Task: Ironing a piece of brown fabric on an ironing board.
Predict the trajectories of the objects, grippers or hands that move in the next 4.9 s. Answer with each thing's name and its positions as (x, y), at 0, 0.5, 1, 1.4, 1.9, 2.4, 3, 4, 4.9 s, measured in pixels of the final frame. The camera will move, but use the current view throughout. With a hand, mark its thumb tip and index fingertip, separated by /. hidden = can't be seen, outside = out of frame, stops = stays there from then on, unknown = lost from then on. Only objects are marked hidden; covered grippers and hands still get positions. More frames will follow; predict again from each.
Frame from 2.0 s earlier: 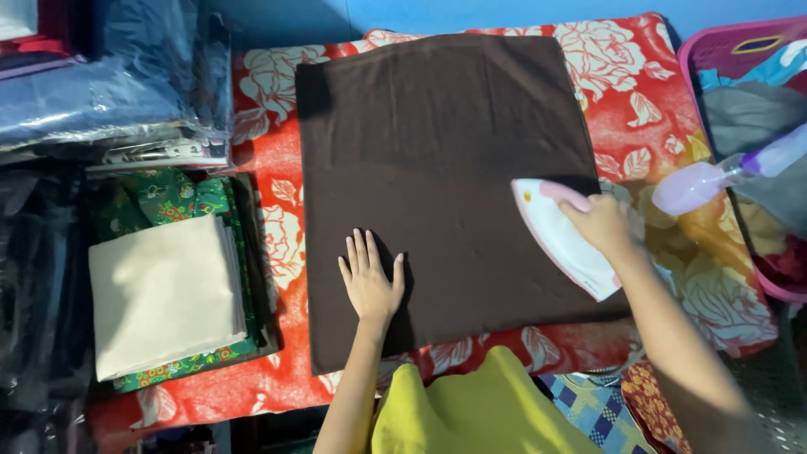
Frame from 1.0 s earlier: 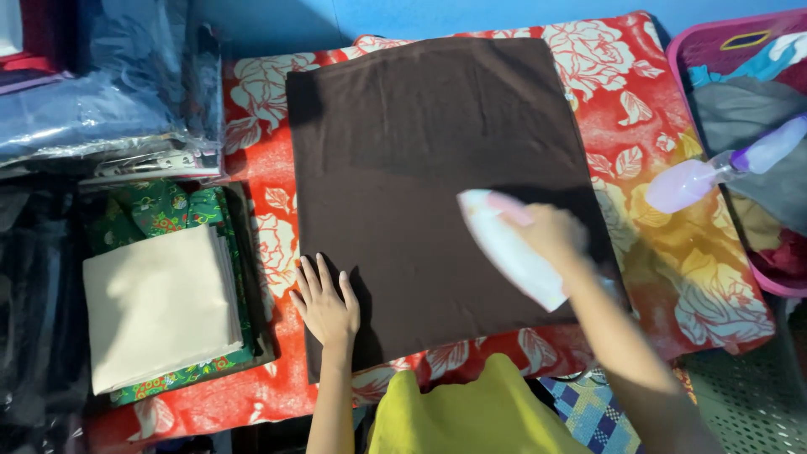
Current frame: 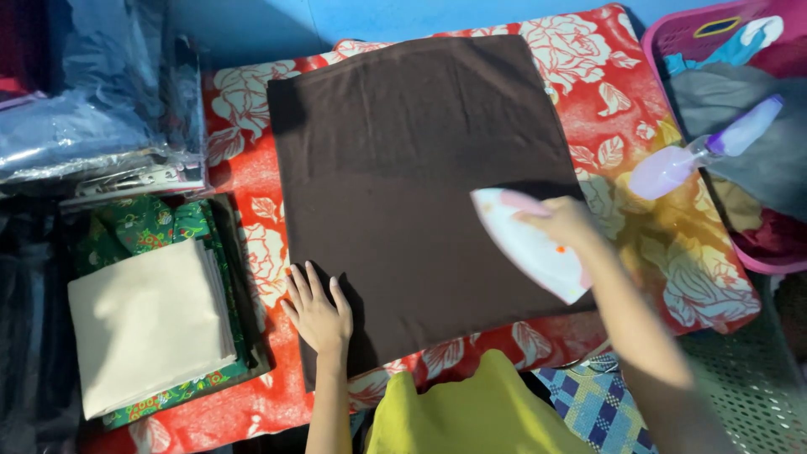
pink and white iron: (536, 245) (656, 250) (666, 249) (666, 249) (666, 249) (666, 249) (666, 249) (565, 263) (557, 174)
brown fabric: (422, 202) (422, 202) (427, 194) (434, 188) (451, 274) (439, 279) (426, 269) (435, 265) (435, 265)
left hand: (333, 281)/(307, 264) (329, 284)/(284, 279) (310, 294)/(303, 302) (290, 287)/(276, 287) (264, 391)/(274, 375) outside (342, 435)/(329, 429) (402, 301)/(367, 275) (403, 299)/(367, 273)
right hand: (514, 227)/(531, 217) (654, 222)/(662, 212) (565, 229)/(598, 217) (593, 214)/(599, 213) (667, 297)/(668, 285) (608, 397)/(612, 390) (673, 303)/(679, 306) (566, 239)/(576, 212) (554, 146)/(565, 121)

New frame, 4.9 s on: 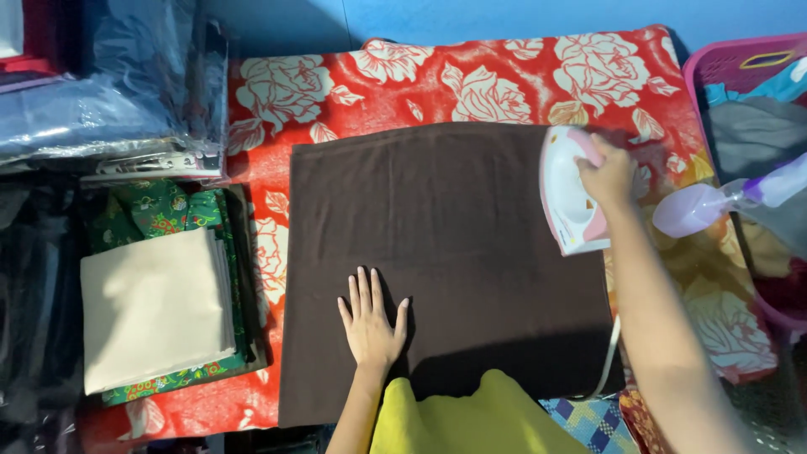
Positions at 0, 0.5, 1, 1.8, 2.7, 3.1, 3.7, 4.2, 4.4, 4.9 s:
pink and white iron: (576, 192) (578, 210) (582, 238) (559, 271) (535, 195) (535, 194) (555, 228) (564, 290) (555, 310) (529, 259)
right hand: (576, 161)/(590, 137) (578, 177)/(592, 153) (584, 208)/(600, 186) (561, 242)/(573, 217) (534, 161)/(546, 138) (541, 161)/(550, 139) (559, 193)/(575, 172) (574, 262)/(587, 237) (561, 287)/(569, 257) (531, 230)/(540, 203)

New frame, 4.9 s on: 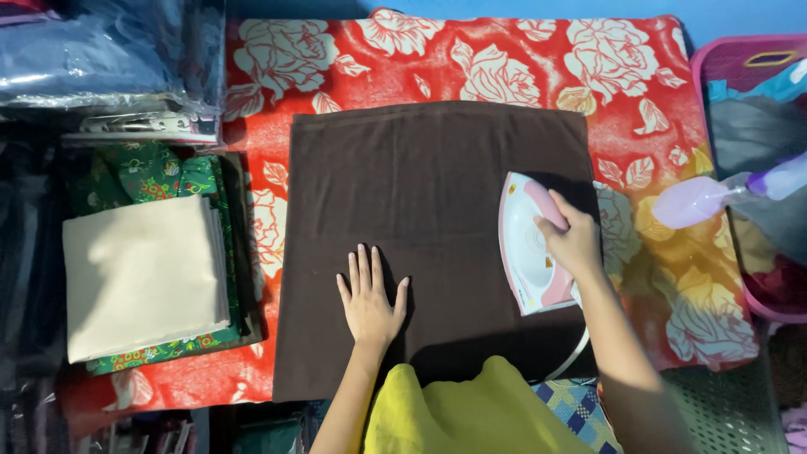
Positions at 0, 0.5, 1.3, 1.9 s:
pink and white iron: (536, 245) (528, 190) (528, 206) (545, 290)
right hand: (539, 216)/(551, 189) (533, 157)/(544, 133) (528, 174)/(541, 151) (547, 269)/(559, 237)

